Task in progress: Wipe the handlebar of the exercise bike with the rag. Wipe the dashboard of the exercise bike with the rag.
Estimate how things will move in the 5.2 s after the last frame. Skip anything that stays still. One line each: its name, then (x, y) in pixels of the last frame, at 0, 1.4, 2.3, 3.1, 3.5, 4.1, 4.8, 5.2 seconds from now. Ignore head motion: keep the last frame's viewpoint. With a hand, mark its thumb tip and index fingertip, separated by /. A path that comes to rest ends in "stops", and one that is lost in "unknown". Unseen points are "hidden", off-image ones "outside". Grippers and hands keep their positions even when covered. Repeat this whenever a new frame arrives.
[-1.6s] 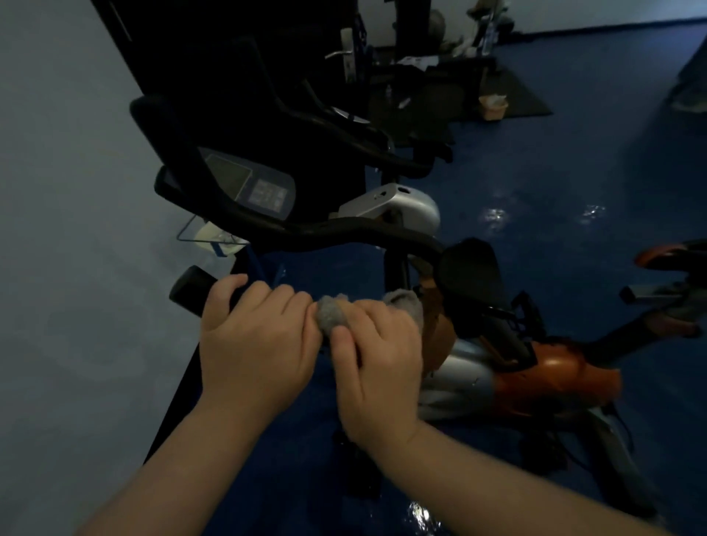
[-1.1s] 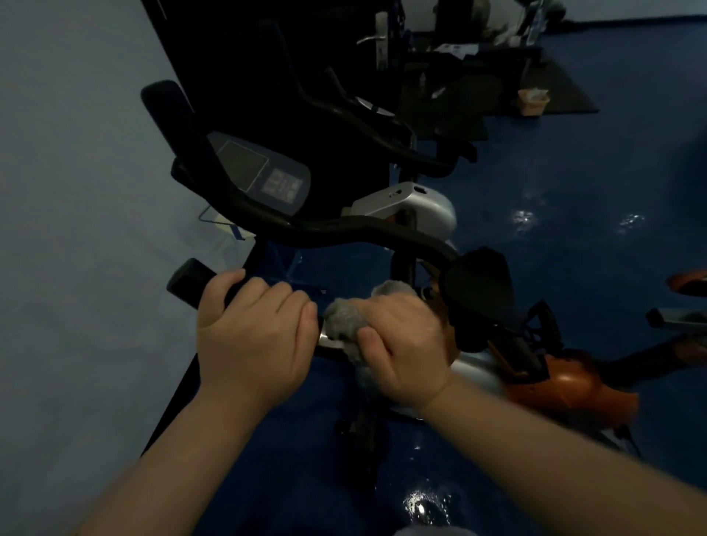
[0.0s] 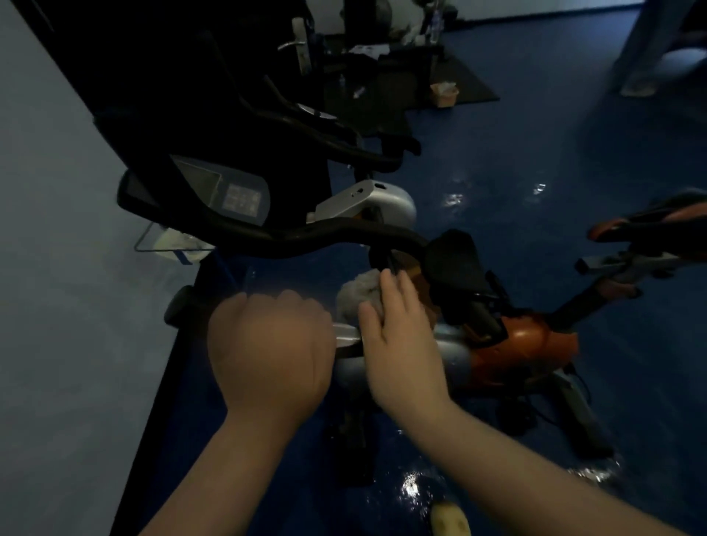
grey rag: (360, 295) outside outside outside outside (626, 142) (526, 136) (487, 140)
left hand: (310, 302)/(302, 318) outside outside outside (693, 192)/(682, 197) (624, 166)/(616, 173) (528, 150)/(521, 157) (501, 144)/(491, 153)
right hand: (362, 300)/(385, 260) outside outside outside outside (628, 135)/(615, 143) (526, 131)/(518, 140) (487, 135)/(483, 145)

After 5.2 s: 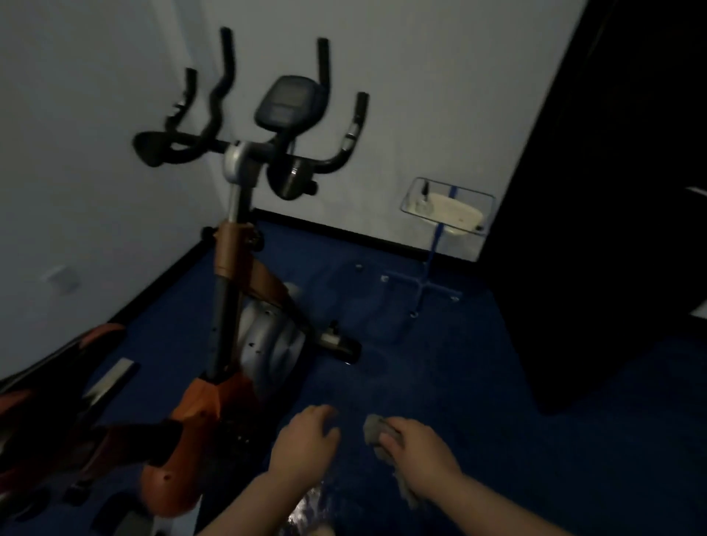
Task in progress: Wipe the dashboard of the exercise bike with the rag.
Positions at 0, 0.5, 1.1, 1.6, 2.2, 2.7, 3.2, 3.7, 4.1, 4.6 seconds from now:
grey rag: (379, 435) (322, 278) (277, 172) (294, 191) (303, 162) (301, 154) (306, 162) (299, 167) (302, 166) (277, 167)
left hand: (337, 426)/(339, 408) (293, 273)/(295, 261) (264, 174)/(266, 166) (265, 176)/(274, 169) (280, 160)/(288, 162) (282, 164)/(285, 166) (283, 162)/(287, 164) (279, 161)/(280, 168) (277, 163)/(282, 172) (263, 173)/(275, 166)
right hand: (382, 430)/(376, 426) (322, 260)/(324, 260) (290, 186)/(281, 178) (296, 191)/(288, 187) (305, 156)/(311, 160) (306, 150)/(311, 161) (308, 160)/(314, 166) (298, 157)/(307, 168) (301, 156)/(306, 167) (286, 174)/(282, 162)

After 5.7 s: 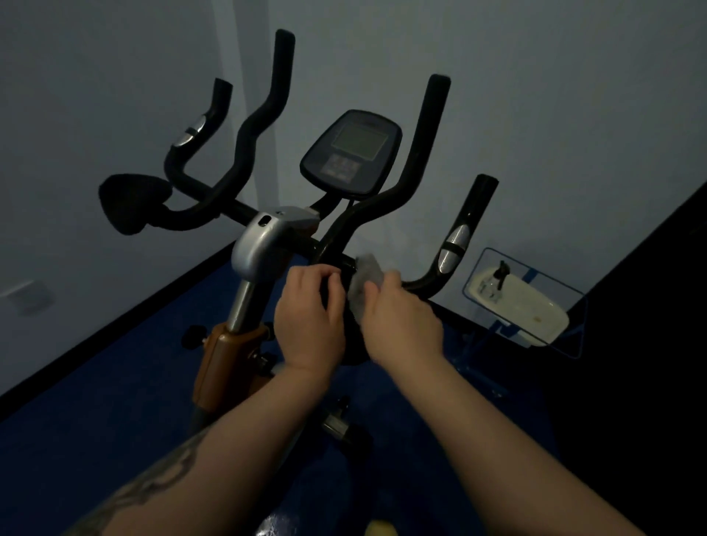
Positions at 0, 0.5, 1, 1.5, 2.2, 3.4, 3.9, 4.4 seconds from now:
grey rag: (363, 283) (416, 255) (347, 266) (375, 278) (420, 261) (463, 240) (453, 180) (481, 169)
left hand: (333, 275)/(335, 275) (333, 275)/(337, 274) (338, 272)/(334, 273) (339, 270)/(338, 272) (398, 241)/(396, 244) (394, 251)/(386, 268) (392, 246)/(382, 267) (393, 243)/(382, 265)
right hand: (369, 279)/(377, 288) (430, 238)/(420, 248) (347, 255)/(355, 262) (374, 280)/(382, 274) (431, 243)/(433, 252) (416, 271)/(418, 270) (470, 162)/(465, 173) (515, 157)/(490, 159)

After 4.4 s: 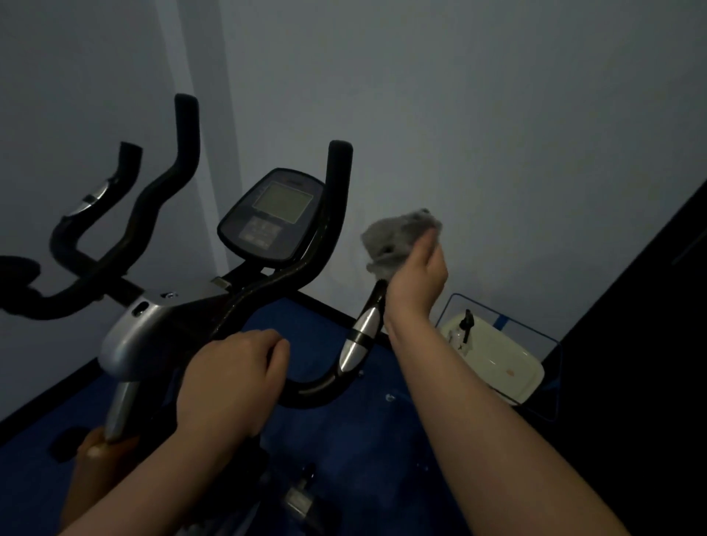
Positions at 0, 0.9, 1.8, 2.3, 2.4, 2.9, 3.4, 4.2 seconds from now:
grey rag: (394, 241) (368, 324) (229, 350) (247, 367) (261, 378) (224, 334) (246, 311) (219, 305)
left hand: (285, 336)/(275, 361) (239, 361)/(246, 364) (165, 378)/(178, 360) (161, 379)/(177, 361) (153, 386)/(173, 368) (154, 390)/(157, 391) (149, 400)/(157, 420) (163, 387)/(177, 397)
right hand: (428, 228)/(404, 229) (297, 384)/(310, 373) (219, 364)/(235, 346) (254, 384)/(256, 347) (275, 401)/(270, 362) (216, 292)/(213, 309) (157, 398)/(162, 383) (227, 297)/(244, 296)

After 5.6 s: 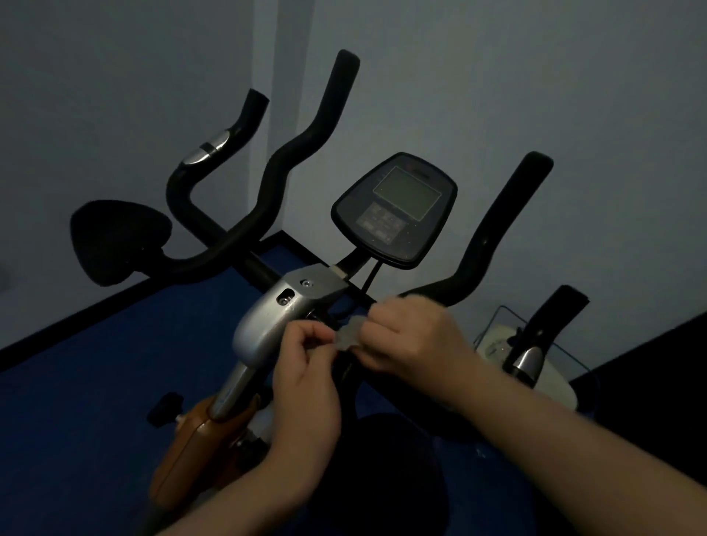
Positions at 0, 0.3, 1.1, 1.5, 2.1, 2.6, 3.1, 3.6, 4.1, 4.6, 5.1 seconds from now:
grey rag: (350, 334) (434, 312) (563, 194) (469, 228) (538, 162) (515, 155) (488, 238) (452, 297) (475, 305) (474, 211) (466, 313)
left hand: (329, 340)/(340, 339) (382, 303)/(396, 303) (417, 264)/(424, 261) (434, 260)/(445, 267) (451, 262)/(451, 279) (447, 260)/(447, 281) (447, 259)/(447, 281) (439, 276)/(447, 286) (421, 291)/(438, 283) (424, 290)/(432, 284) (402, 289)/(418, 285)
right hand: (354, 326)/(374, 333) (426, 261)/(443, 277) (584, 157)/(594, 162) (474, 236)/(473, 231) (566, 144)/(559, 138) (554, 124)/(533, 127) (516, 232)/(509, 214) (485, 280)/(455, 285) (502, 282)/(483, 284) (470, 227)/(474, 221) (453, 253)/(443, 254)

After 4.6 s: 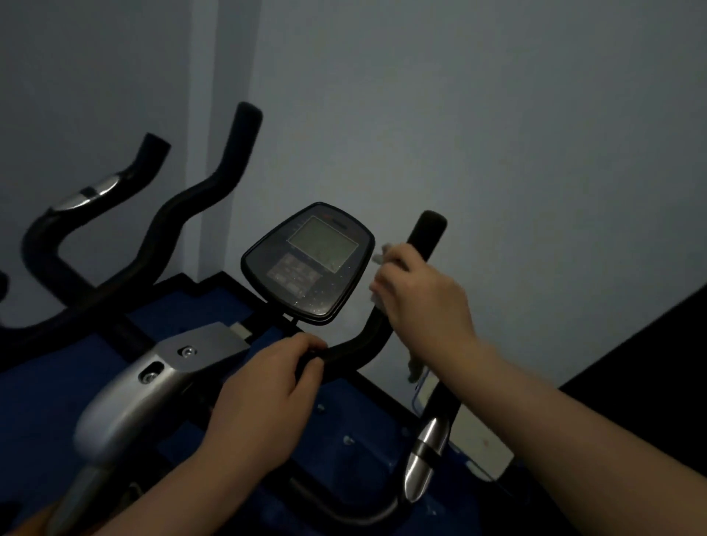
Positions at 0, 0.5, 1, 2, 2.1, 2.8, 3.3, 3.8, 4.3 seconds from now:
grey rag: (380, 267) (368, 381) (327, 378) (191, 462) (281, 382) (192, 418) (187, 399) (210, 397) (207, 378)
left hand: (321, 357)/(332, 349) (296, 356)/(314, 352) (216, 470)/(230, 447) (143, 511)/(158, 511) (145, 508)/(163, 516) (192, 503)/(199, 501) (194, 501)/(197, 499) (192, 505)/(196, 504) (199, 507)/(192, 501)
right hand: (376, 284)/(381, 277) (353, 314)/(345, 315) (332, 352)/(324, 336) (227, 448)/(194, 450) (293, 361)/(270, 354) (192, 439)/(191, 426) (192, 400)/(189, 390) (206, 398)/(213, 393) (188, 356)/(189, 318)

